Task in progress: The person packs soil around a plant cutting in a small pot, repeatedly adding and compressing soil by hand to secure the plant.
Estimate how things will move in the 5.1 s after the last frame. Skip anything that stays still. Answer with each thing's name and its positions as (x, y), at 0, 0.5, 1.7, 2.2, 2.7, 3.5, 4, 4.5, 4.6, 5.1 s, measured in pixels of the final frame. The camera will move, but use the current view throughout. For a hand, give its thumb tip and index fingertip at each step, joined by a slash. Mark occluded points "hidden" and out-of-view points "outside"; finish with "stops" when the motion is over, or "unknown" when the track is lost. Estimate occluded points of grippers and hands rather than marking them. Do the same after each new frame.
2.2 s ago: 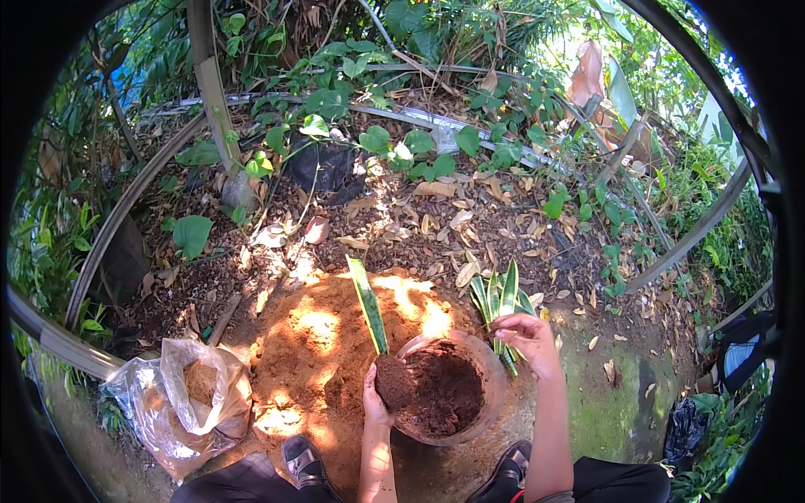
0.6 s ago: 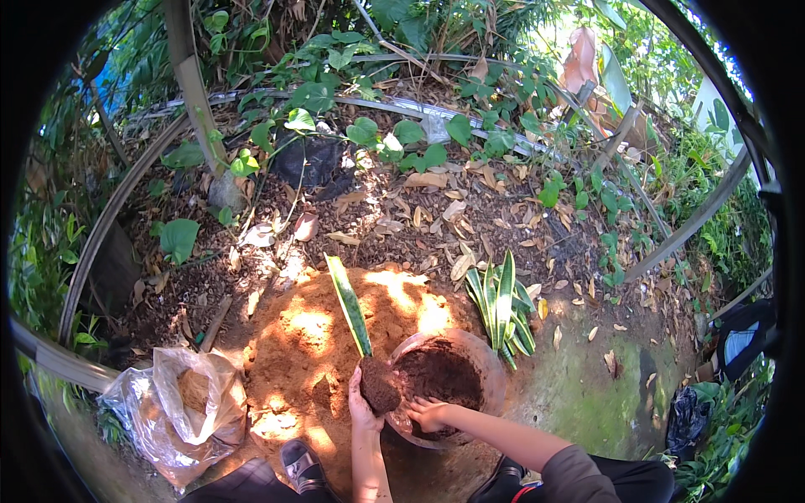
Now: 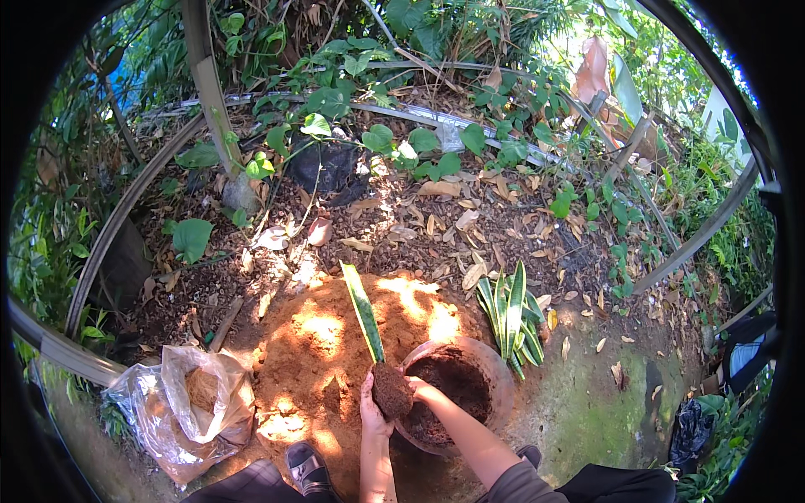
snake plant cutting with soil ball: (389, 385) (391, 386) (391, 385) (383, 388) (386, 385) (383, 385) (394, 376) (412, 379) (410, 373) (406, 372)
left hand: (365, 375)/(387, 368) (367, 374)/(390, 369) (367, 373)/(392, 367) (359, 377)/(383, 369) (360, 376)/(377, 360) (357, 375)/(375, 361) (365, 360)/(392, 346) (390, 356)/(422, 357) (388, 353)/(422, 353) (383, 351)/(415, 351)
right hand: (401, 384)/(397, 383) (404, 391)/(401, 395) (389, 391)/(386, 389) (437, 362)/(430, 363) (415, 372)/(417, 369) (403, 382)/(402, 388) (465, 363)/(448, 362) (466, 380)/(467, 367) (469, 372)/(463, 362) (461, 394)/(466, 375)

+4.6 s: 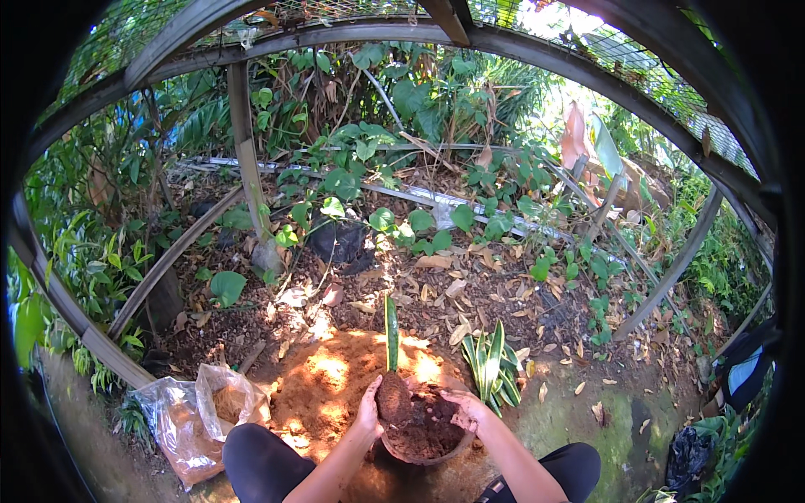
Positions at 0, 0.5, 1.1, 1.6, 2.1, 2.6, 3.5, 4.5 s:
left hand: (379, 378)/(404, 380) (375, 377)/(399, 379) (377, 381)/(397, 382) (378, 383)/(397, 383) (375, 380)/(399, 381) (375, 380)/(395, 375) (371, 381)/(389, 376) (365, 384)/(384, 379)
right hand: (439, 396)/(437, 391) (438, 419)/(444, 406) (445, 404)/(443, 396) (439, 398)/(439, 389) (441, 414)/(441, 412) (444, 419)/(443, 415) (419, 413)/(422, 408) (400, 413)/(403, 414)

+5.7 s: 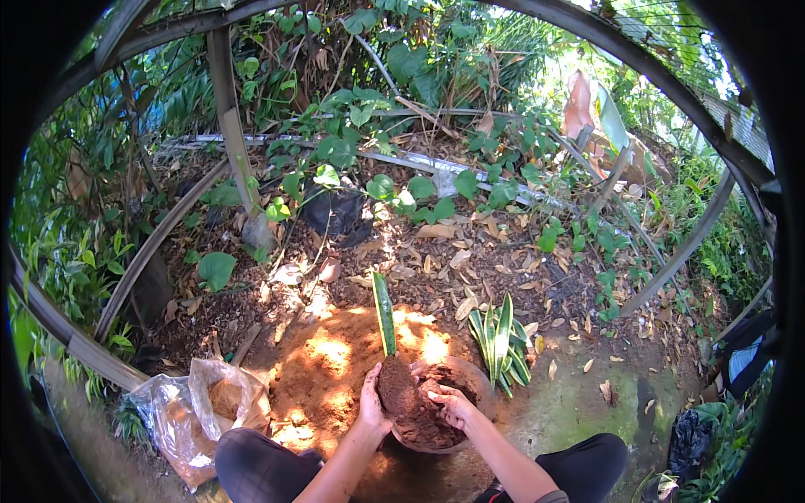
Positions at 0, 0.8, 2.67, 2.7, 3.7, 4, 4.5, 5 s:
snake plant cutting with soil ball: (396, 382) (404, 401) (420, 397) (420, 396) (429, 399) stops
left hand: (376, 365)/(397, 357) (386, 385)/(407, 377) (401, 384)/(418, 377) (402, 385)/(418, 378) (410, 386)/(423, 378) (416, 387)/(429, 377) (410, 384)/(425, 380) (420, 389)/(427, 378)
right hand: (428, 392)/(425, 388) (441, 391)/(444, 391) (469, 375)/(462, 369) (467, 376)/(461, 369) (447, 394)/(450, 389) (437, 403)/(438, 388) (439, 396)/(433, 385) (435, 403)/(431, 385)

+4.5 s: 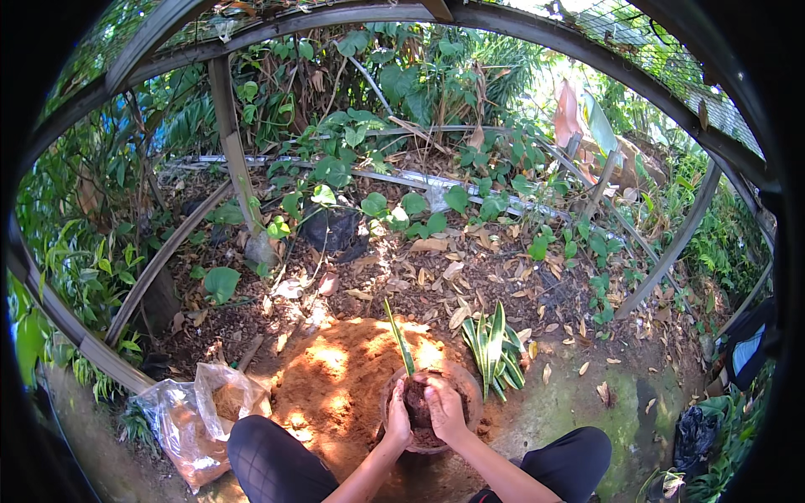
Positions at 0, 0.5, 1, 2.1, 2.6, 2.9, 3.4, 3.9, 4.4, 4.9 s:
left hand: (400, 385)/(415, 382) (410, 389)/(417, 380) (409, 386)/(419, 377) (422, 389)/(414, 374) (408, 386)/(417, 377) (413, 387)/(420, 378) (411, 391)/(417, 381) (408, 387)/(416, 377) (407, 387)/(413, 377) (400, 385)/(412, 375)
right hand: (424, 392)/(419, 383) (420, 399)/(417, 383) (448, 388)/(429, 372) (436, 402)/(440, 371) (436, 396)/(438, 374) (436, 397)/(427, 385) (431, 394)/(423, 381) (423, 403)/(418, 388) (420, 408)/(417, 387) (411, 414)/(413, 387)

